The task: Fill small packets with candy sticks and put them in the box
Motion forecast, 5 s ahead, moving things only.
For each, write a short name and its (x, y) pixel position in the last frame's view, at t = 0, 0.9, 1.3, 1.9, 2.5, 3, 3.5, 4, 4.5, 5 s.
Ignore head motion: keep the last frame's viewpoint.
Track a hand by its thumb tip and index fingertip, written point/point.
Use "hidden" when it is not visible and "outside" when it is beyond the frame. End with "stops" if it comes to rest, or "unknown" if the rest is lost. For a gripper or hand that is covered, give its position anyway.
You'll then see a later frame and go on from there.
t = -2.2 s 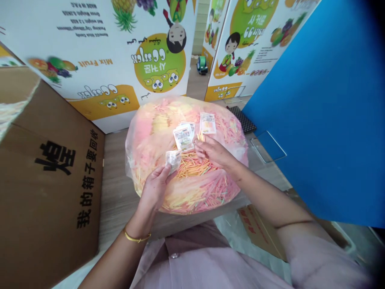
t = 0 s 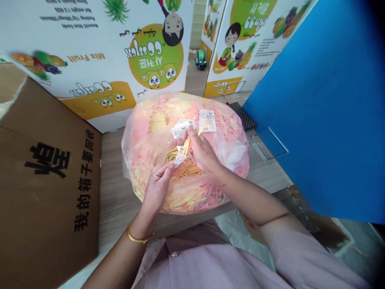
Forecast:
small printed candy packet: (179, 157) (178, 159) (176, 160) (174, 157) (173, 160) (171, 159) (175, 161) (209, 122) stops
small printed candy packet: hidden hidden hidden hidden hidden hidden (184, 134) (184, 134) (184, 137) (177, 162)
bunch of candy sticks: (189, 142) (189, 143) (181, 147) (175, 156) (173, 161) (171, 164) (175, 165) (209, 126) hidden hidden
left hand: (175, 164)/(179, 161) (174, 163)/(179, 160) (173, 161)/(177, 157) (171, 157)/(173, 155) (171, 159)/(174, 155) (177, 166)/(177, 160) (180, 168)/(179, 160) (175, 167)/(177, 164) (184, 179)/(188, 173) (173, 161)/(175, 154)
right hand: (189, 124)/(183, 139) (188, 128)/(178, 142) (175, 137)/(166, 152) (175, 140)/(165, 148) (174, 134)/(165, 142) (177, 133)/(166, 138) (177, 152)/(178, 154) (213, 115)/(213, 111) (191, 136)/(194, 139) (186, 159)/(191, 167)

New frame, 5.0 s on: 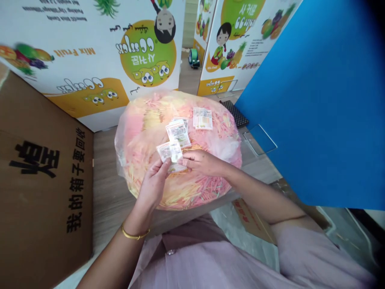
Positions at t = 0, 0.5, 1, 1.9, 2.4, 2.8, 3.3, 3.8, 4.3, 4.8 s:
small printed candy packet: (171, 155) (128, 161) (128, 160) (158, 155) (165, 150) (169, 152) (175, 153) stops
bunch of candy sticks: hidden hidden hidden (179, 142) (186, 139) (180, 143) (209, 101) (185, 128) (180, 141) (178, 144)
left hand: (168, 157)/(169, 149) (130, 161)/(127, 153) (130, 161)/(131, 156) (158, 157)/(163, 154) (168, 155)/(169, 154) (167, 157)/(171, 155) (171, 158)/(175, 157) (173, 155)/(177, 154) stops
right hand: (181, 155)/(186, 163) (173, 169)/(170, 163) (159, 170)/(155, 162) (174, 146)/(176, 151) (176, 141)/(175, 138) (171, 149)/(176, 149) (202, 87)/(196, 118) (178, 122)/(172, 140) (174, 122)/(163, 137) (173, 122)/(161, 134)

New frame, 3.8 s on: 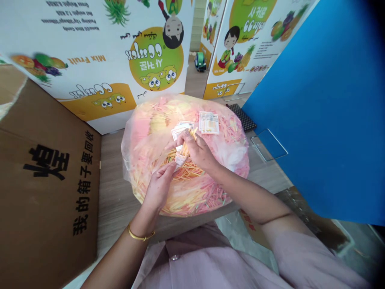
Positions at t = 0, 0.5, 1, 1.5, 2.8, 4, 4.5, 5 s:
small printed candy packet: (180, 159) (181, 157) (182, 157) (181, 161) (170, 162) hidden (210, 124) (210, 124)
bunch of candy sticks: (192, 135) (187, 148) (184, 150) (182, 158) (172, 165) hidden hidden hidden
left hand: (179, 162)/(183, 160) (179, 161)/(182, 161) (177, 161)/(182, 159) (184, 165)/(184, 157) (168, 166)/(171, 161) (176, 168)/(178, 163) (186, 190)/(192, 183) (185, 191)/(189, 183)
right hand: (185, 129)/(178, 146) (180, 128)/(170, 143) (180, 129)/(167, 140) (175, 131)/(166, 146) (184, 124)/(179, 131) unknown

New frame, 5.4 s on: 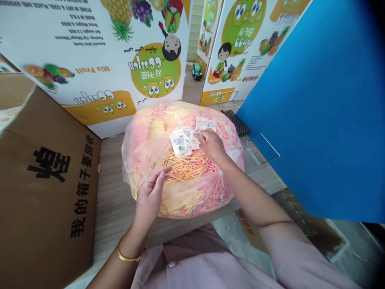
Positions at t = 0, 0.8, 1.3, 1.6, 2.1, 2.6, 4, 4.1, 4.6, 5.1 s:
small printed candy packet: (182, 142) (183, 146) (111, 164) (120, 168) (111, 173) (155, 179) (179, 188) (183, 190) (150, 178) (140, 164)
left hand: (166, 173)/(170, 169) (161, 165)/(163, 159) (115, 168)/(116, 163) (124, 170)/(125, 163) (113, 173)/(117, 169) (146, 182)/(154, 166) (166, 190)/(172, 188) (172, 191)/(175, 194) (152, 181)/(155, 186) (141, 168)/(141, 165)
right hand: (198, 133)/(200, 140) (182, 144)/(187, 152) (175, 165)/(172, 169) (153, 160)/(142, 158) (157, 163)/(146, 160) (144, 166)/(137, 169) (186, 184)/(185, 186) (190, 182)/(188, 185) (184, 162)/(185, 166) (168, 177)/(167, 175)

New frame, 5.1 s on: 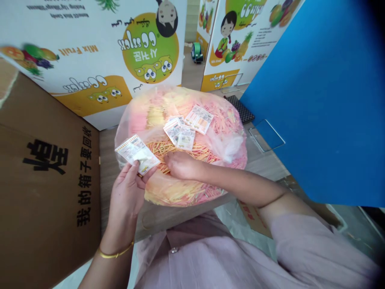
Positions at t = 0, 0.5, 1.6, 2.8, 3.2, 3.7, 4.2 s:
small printed candy packet: (138, 155) (137, 151) (162, 153) (169, 152) (169, 153) (169, 156) (169, 153)
bunch of candy sticks: hidden hidden (185, 135) (174, 138) (169, 149) (170, 160) (170, 157)
left hand: (138, 159)/(138, 156) (137, 155)/(137, 154) (164, 157)/(166, 156) (166, 159)/(171, 157) (167, 158)/(171, 157) (164, 156)/(168, 153) (172, 161)/(172, 154)
right hand: (168, 167)/(167, 165) (169, 161)/(168, 160) (177, 139)/(175, 142) (172, 117)/(172, 141) (160, 135)/(155, 148) (164, 140)/(153, 138) (171, 147)/(170, 148)

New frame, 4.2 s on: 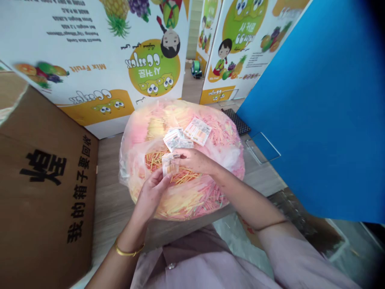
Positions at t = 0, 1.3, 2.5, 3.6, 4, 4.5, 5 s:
small printed candy packet: (170, 165) (200, 132) (195, 134) (198, 123) (195, 120) stops
small printed candy packet: hidden (175, 153) (173, 167) (174, 167) (174, 169) (175, 168) (154, 164)
bunch of candy sticks: (171, 169) (201, 136) (195, 137) (199, 126) hidden hidden hidden
left hand: (173, 172)/(173, 164) (170, 169)/(161, 154) (174, 172)/(176, 167) (175, 173)/(177, 169) (176, 173)/(178, 170) (177, 174)/(178, 169) (159, 168)/(156, 160)
right hand: (173, 158)/(171, 158) (183, 154)/(186, 161) (199, 123)/(203, 119) (195, 117)/(188, 109) (188, 126)/(200, 110) (188, 128)/(203, 110) (191, 125)/(202, 110)

